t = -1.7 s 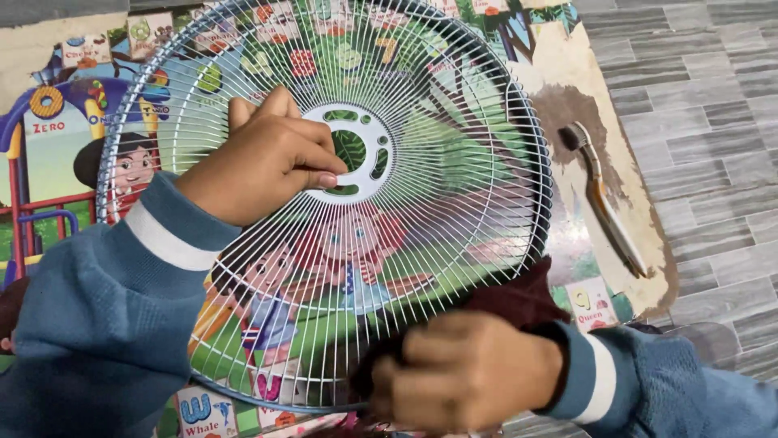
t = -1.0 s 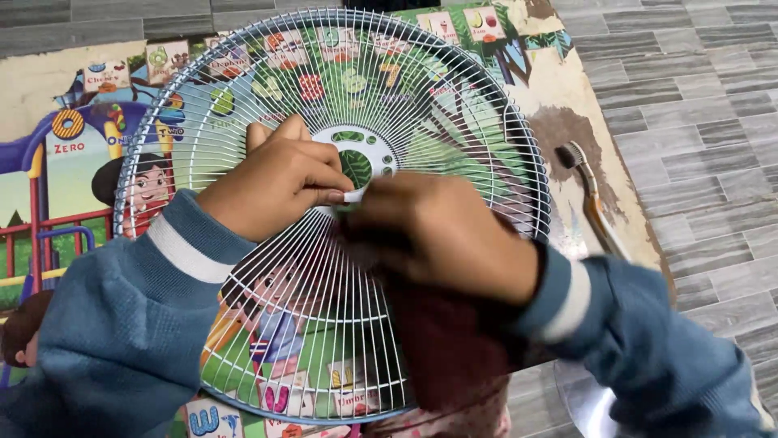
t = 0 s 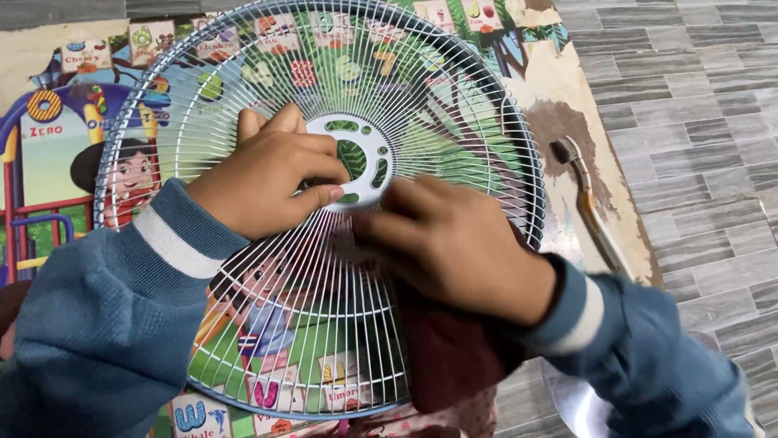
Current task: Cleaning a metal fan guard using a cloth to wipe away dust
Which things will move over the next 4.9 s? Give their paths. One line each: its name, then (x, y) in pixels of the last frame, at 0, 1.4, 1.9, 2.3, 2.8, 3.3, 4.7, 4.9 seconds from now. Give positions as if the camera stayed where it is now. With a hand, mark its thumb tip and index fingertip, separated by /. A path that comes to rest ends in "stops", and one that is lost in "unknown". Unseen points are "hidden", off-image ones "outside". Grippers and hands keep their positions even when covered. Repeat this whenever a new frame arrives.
dark maroon cloth: (452, 347) (426, 330) (456, 338) (478, 338) (433, 304) (497, 349) (485, 298) (510, 292)
left hand: (340, 191)/(340, 187) (324, 189)/(331, 195) (342, 192)/(335, 193) (346, 195)/(334, 196) (339, 191)/(325, 199) (347, 193)/(333, 199) stops
right hand: (378, 252)/(368, 224) (362, 213)/(350, 187) (441, 337)/(429, 293) (476, 352)/(463, 354) (368, 172)/(366, 144) (487, 281)/(490, 257) (447, 177)/(440, 145) (523, 174)/(518, 146)

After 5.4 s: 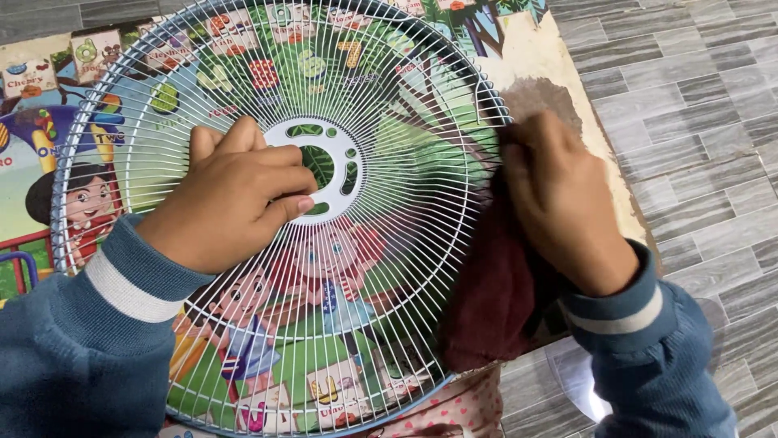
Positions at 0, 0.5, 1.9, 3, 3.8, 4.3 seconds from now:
dark maroon cloth: (492, 286) (472, 313) (456, 267) (480, 217) (513, 209) (510, 202)
left hand: (314, 201)/(309, 203) (308, 201)/(308, 201) (315, 200)/(309, 206) (306, 201)/(297, 216) (313, 202)/(312, 209) (314, 205)/(311, 210)
right hand: (506, 156)/(510, 136) (367, 214)/(356, 180) (394, 113)/(401, 101) (340, 149)/(335, 127) (503, 74)/(506, 75) (490, 64)/(493, 61)

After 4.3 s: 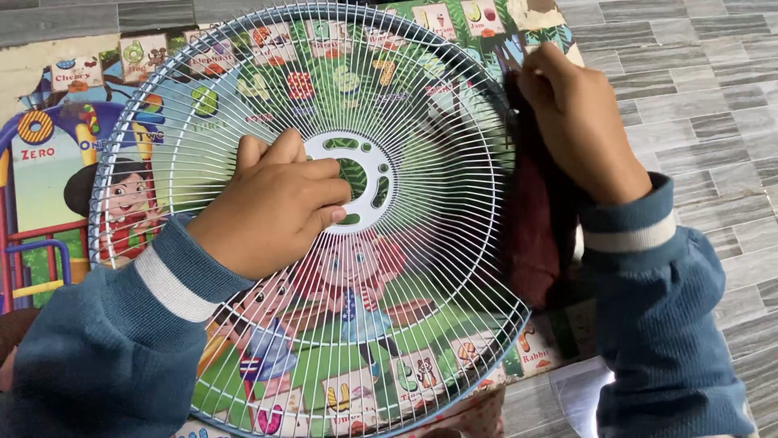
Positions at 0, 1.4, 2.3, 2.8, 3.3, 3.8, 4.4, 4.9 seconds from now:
dark maroon cloth: (532, 219) (524, 164) (514, 125) (507, 135) (511, 102) (517, 77) (499, 46) (493, 63)
right hand: (522, 85)/(525, 82) (502, 57)/(498, 48) (372, 137)/(366, 120) (435, 38)/(434, 27) (460, 25)/(455, 17) (380, 98)/(388, 83) (371, 64)/(363, 51) unknown

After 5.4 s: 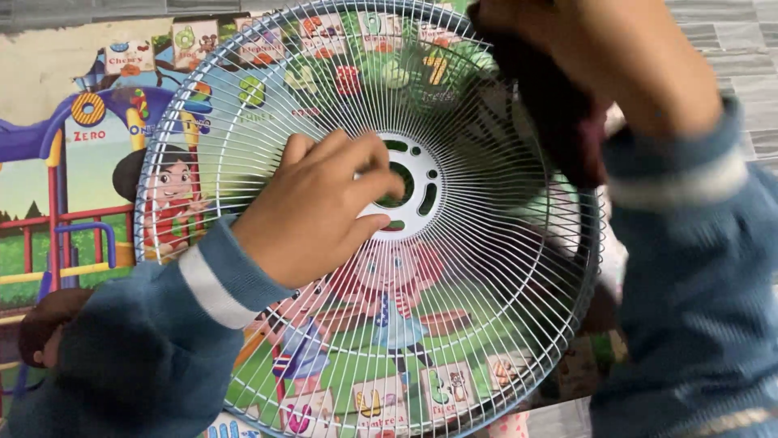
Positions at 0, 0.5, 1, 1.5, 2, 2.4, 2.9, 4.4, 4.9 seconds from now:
dark maroon cloth: (563, 89) (556, 109) (562, 111) (545, 136) (532, 144) (510, 147) (517, 133) (530, 123) (519, 110)
left hand: (383, 214)/(390, 197) (360, 238)/(370, 210) (365, 243)/(370, 216) (360, 246)/(354, 231) (348, 231)/(335, 235) (328, 228)/(333, 215) (327, 226)/(320, 227) (331, 231)/(318, 240) (335, 235)/(326, 238)

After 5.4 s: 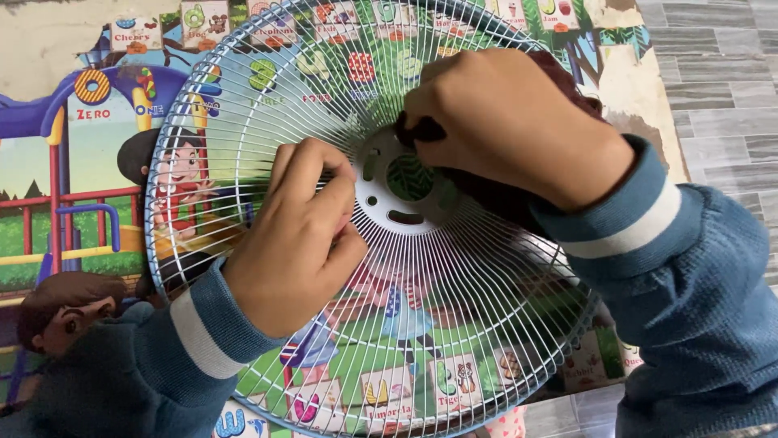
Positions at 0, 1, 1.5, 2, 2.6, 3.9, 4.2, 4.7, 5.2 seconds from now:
dark maroon cloth: (535, 146) (566, 107) (589, 113) (590, 117) (581, 149) (527, 144) (529, 132) (519, 123) (508, 130)
left hand: (347, 227)/(342, 230) (347, 229)/(354, 220) (352, 231)/(348, 232) (392, 257)/(351, 242) (384, 264)/(352, 241) (369, 255)/(339, 219) (384, 255)/(339, 214) (387, 249)/(333, 197) (380, 254)/(332, 198)
right hand: (428, 142)/(419, 123) (490, 203)/(484, 183) (452, 152)/(456, 141) (467, 209)/(462, 191) (454, 258)/(443, 238) (404, 265)/(386, 235) (385, 206)/(384, 176) (366, 180)/(368, 169) (376, 244)/(364, 221)

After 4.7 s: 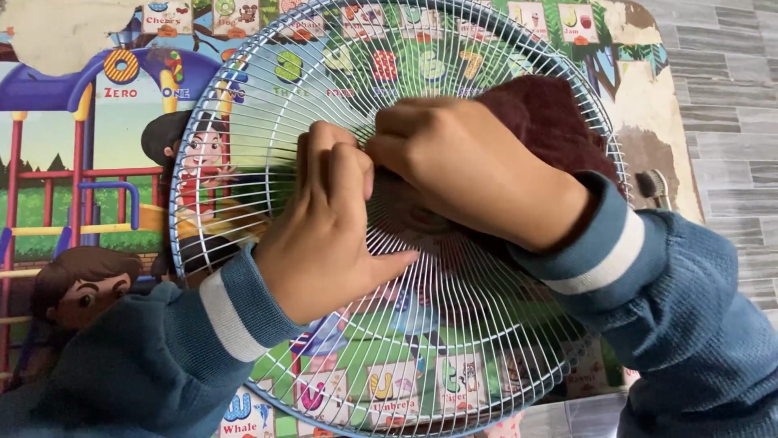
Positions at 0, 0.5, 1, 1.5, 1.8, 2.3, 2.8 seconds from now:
dark maroon cloth: (547, 124) (537, 130) (554, 126) (555, 134) (567, 141) (605, 179) (655, 331)
left hand: (410, 241)/(366, 186) (403, 246)/(365, 187) (407, 248)/(363, 190) (408, 249)/(365, 189) (411, 253)/(367, 193) (418, 250)/(430, 175) (485, 263)/(449, 189)
right hand: (396, 173)/(399, 162) (403, 234)/(393, 211) (402, 149)/(402, 131) (408, 217)/(395, 188) (411, 216)/(423, 196) (500, 293)/(498, 269) (571, 381)/(590, 389)

